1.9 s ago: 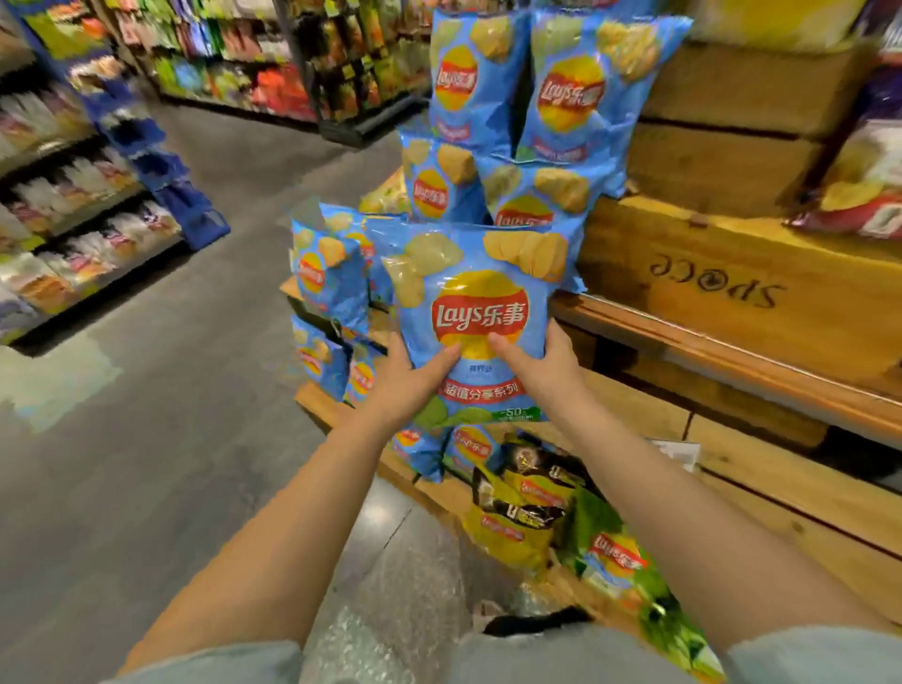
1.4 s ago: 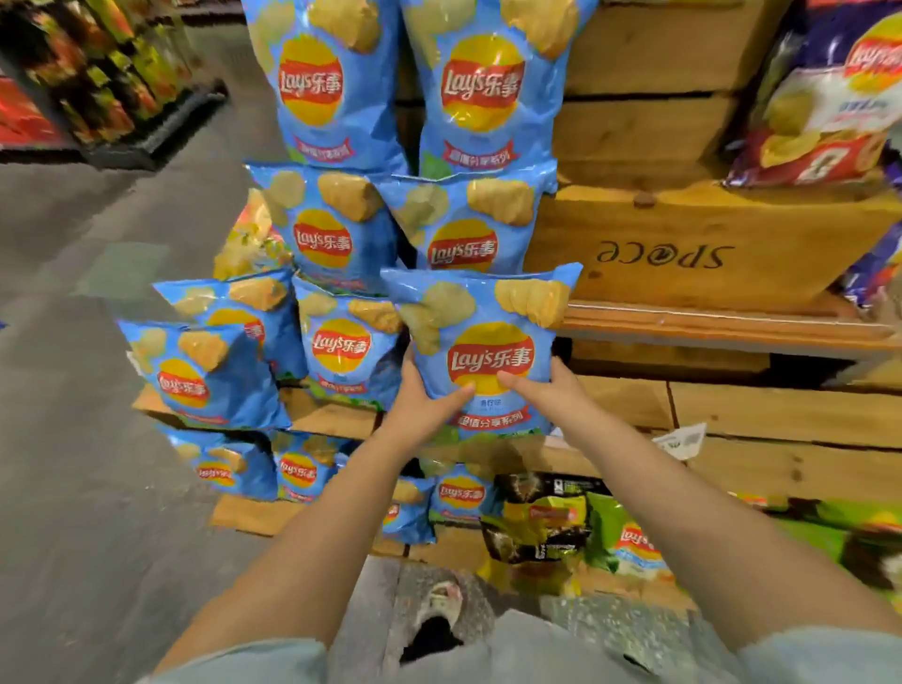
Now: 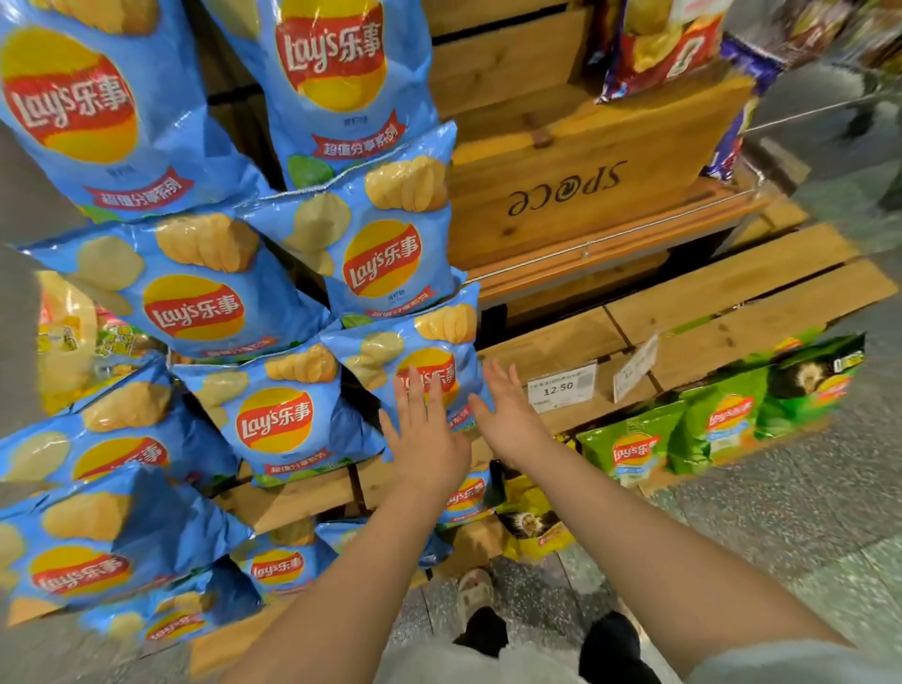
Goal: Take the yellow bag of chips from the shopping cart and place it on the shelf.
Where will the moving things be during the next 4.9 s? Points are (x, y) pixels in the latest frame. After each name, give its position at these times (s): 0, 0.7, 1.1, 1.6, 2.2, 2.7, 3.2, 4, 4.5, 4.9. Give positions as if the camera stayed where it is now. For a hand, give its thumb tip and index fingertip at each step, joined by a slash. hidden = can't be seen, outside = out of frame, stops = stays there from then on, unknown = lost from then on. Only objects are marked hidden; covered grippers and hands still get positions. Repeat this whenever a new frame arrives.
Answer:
blue Lay's chip bag: (419, 369) (438, 372) stops
left hand: (450, 426)/(426, 366) outside outside outside outside outside outside outside outside outside
right hand: (469, 390)/(483, 355) outside outside outside outside outside outside outside outside outside

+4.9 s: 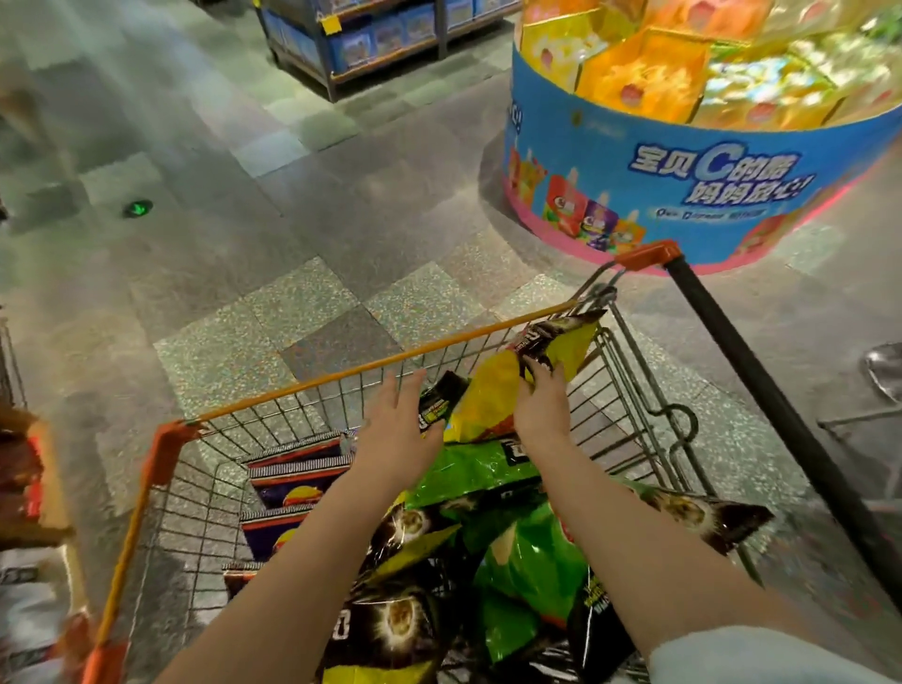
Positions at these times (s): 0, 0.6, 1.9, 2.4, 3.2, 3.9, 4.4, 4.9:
yellow and black Lay's chip bag: (513, 378) (571, 451) (406, 496) outside hidden hidden hidden hidden
left hand: (441, 417)/(418, 364) (511, 458)/(497, 323) (395, 519)/(331, 446) outside unknown
right hand: (525, 373)/(528, 350) (687, 398)/(670, 390) (460, 485)/(488, 386) outside unknown

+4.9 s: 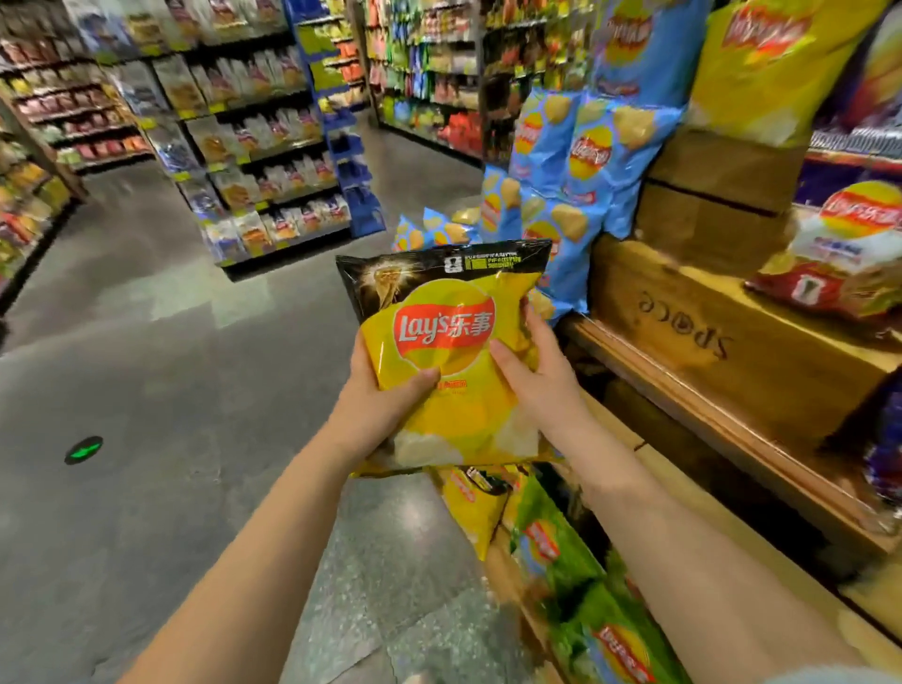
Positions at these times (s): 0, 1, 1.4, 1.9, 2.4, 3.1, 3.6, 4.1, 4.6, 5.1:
yellow and black Lay's chip bag: (448, 355) (702, 152) (695, 174) (677, 164) (638, 160) hidden hidden hidden hidden hidden
left hand: (445, 367)/(382, 318) (682, 180)/(670, 152) (671, 203)/(650, 137) (650, 218)/(683, 177) (619, 250)/(662, 205) outside unknown
right hand: (491, 339)/(521, 299) (703, 180)/(783, 151) (700, 211)/(784, 180) (660, 226)/(714, 194) (611, 238)/(659, 234) outside unknown

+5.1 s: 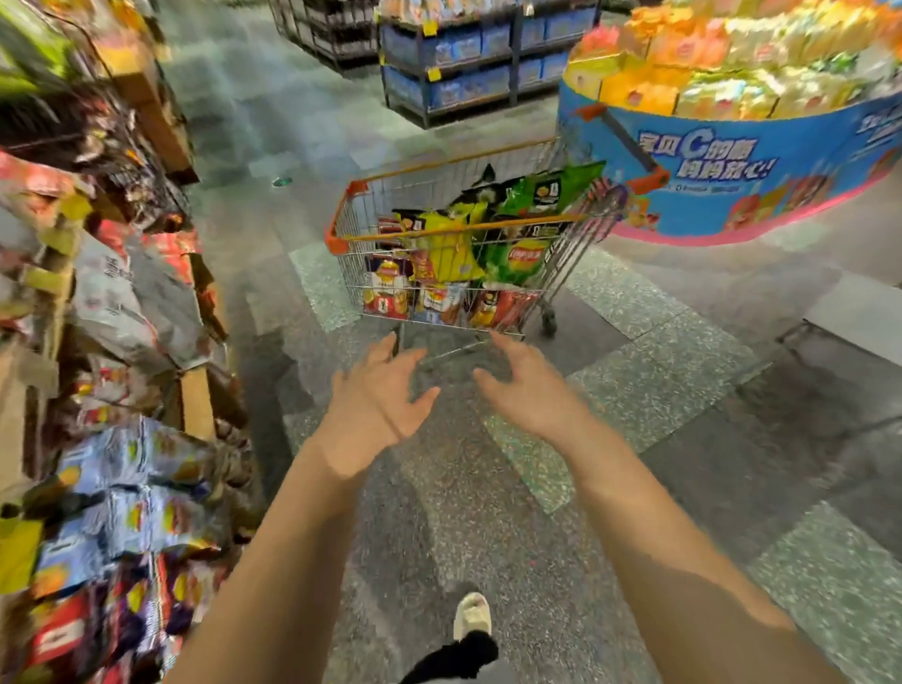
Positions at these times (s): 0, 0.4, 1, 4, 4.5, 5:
yellow and black Lay's chip bag: hidden (455, 220) (455, 220) (445, 76) (442, 54) (402, 46)
left hand: (437, 383)/(421, 339) (453, 234)/(444, 211) (434, 160)/(423, 152) unknown
right hand: (470, 367)/(487, 326) (482, 204)/(494, 184) (462, 150)/(467, 138) (440, 112)/(470, 101) (447, 100)/(478, 94) (431, 88)/(441, 83)

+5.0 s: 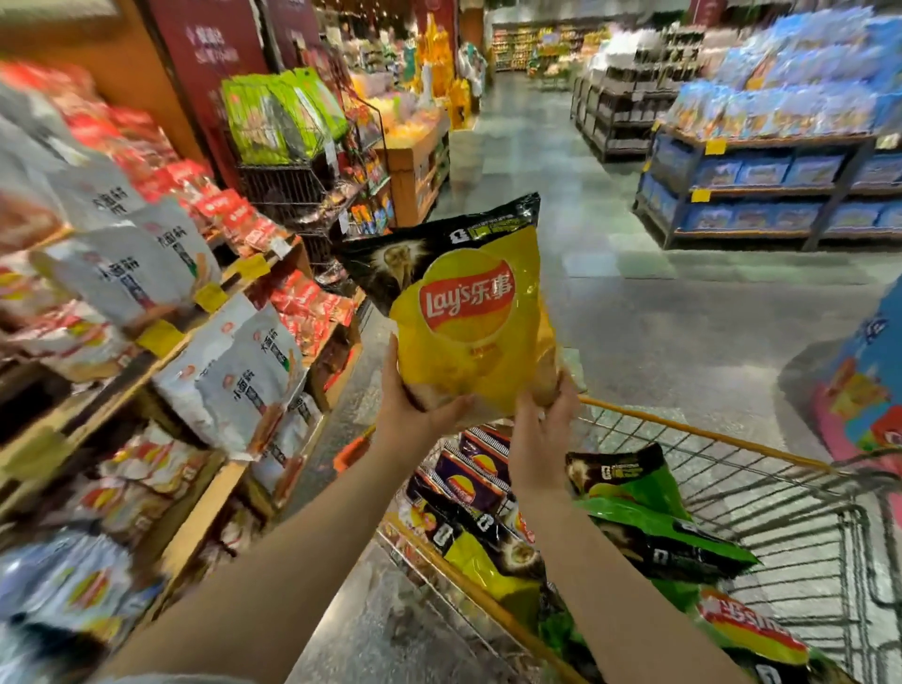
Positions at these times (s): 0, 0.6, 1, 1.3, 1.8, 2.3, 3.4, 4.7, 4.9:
yellow and black Lay's chip bag: (462, 313) outside hidden hidden hidden hidden hidden outside outside
left hand: (472, 402)/(400, 333) outside unknown
right hand: (517, 382)/(559, 359) outside unknown

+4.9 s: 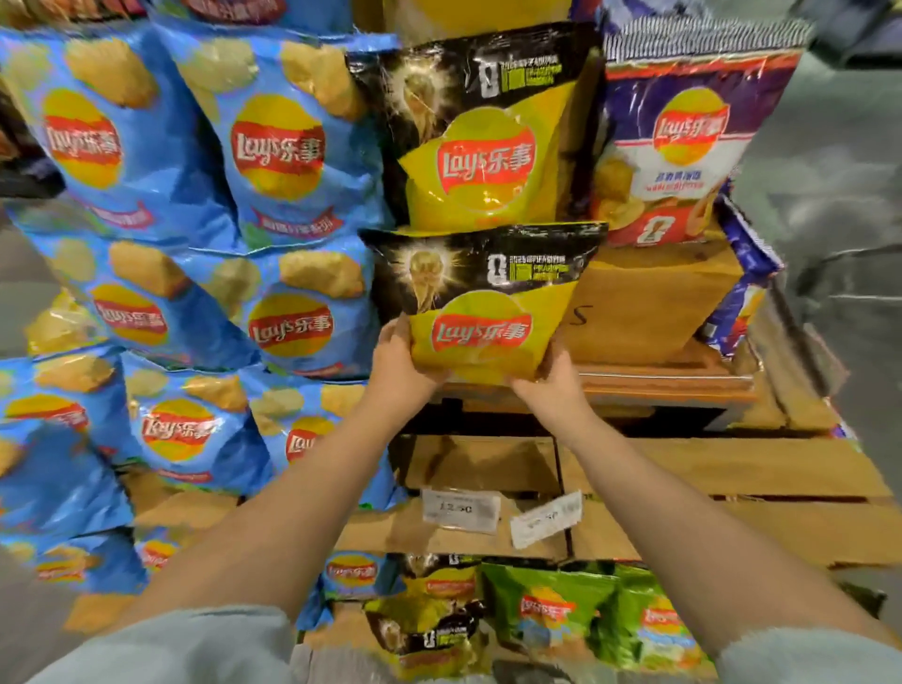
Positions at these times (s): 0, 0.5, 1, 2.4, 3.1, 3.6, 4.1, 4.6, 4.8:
yellow and black Lay's chip bag: (482, 310) (472, 319) (465, 312) (454, 313) stops
purple and white Lay's chip bag: (679, 138) (679, 138) (679, 138) (706, 193) (644, 149) (660, 153) (698, 147) (688, 163) (688, 163)
left hand: (466, 365)/(424, 334) (452, 359)/(394, 312) (441, 373)/(442, 306) (662, 266)/(628, 181) (677, 209)/(608, 133) (651, 179)/(605, 151) (684, 218)/(618, 157) (878, 444)/(873, 352) outside
right hand: (502, 372)/(531, 333) (486, 369)/(518, 337) (477, 359)/(503, 296) (661, 242)/(695, 188) (650, 200)/(724, 118) (700, 187)/(745, 128) (726, 214)/(772, 156) outside outside

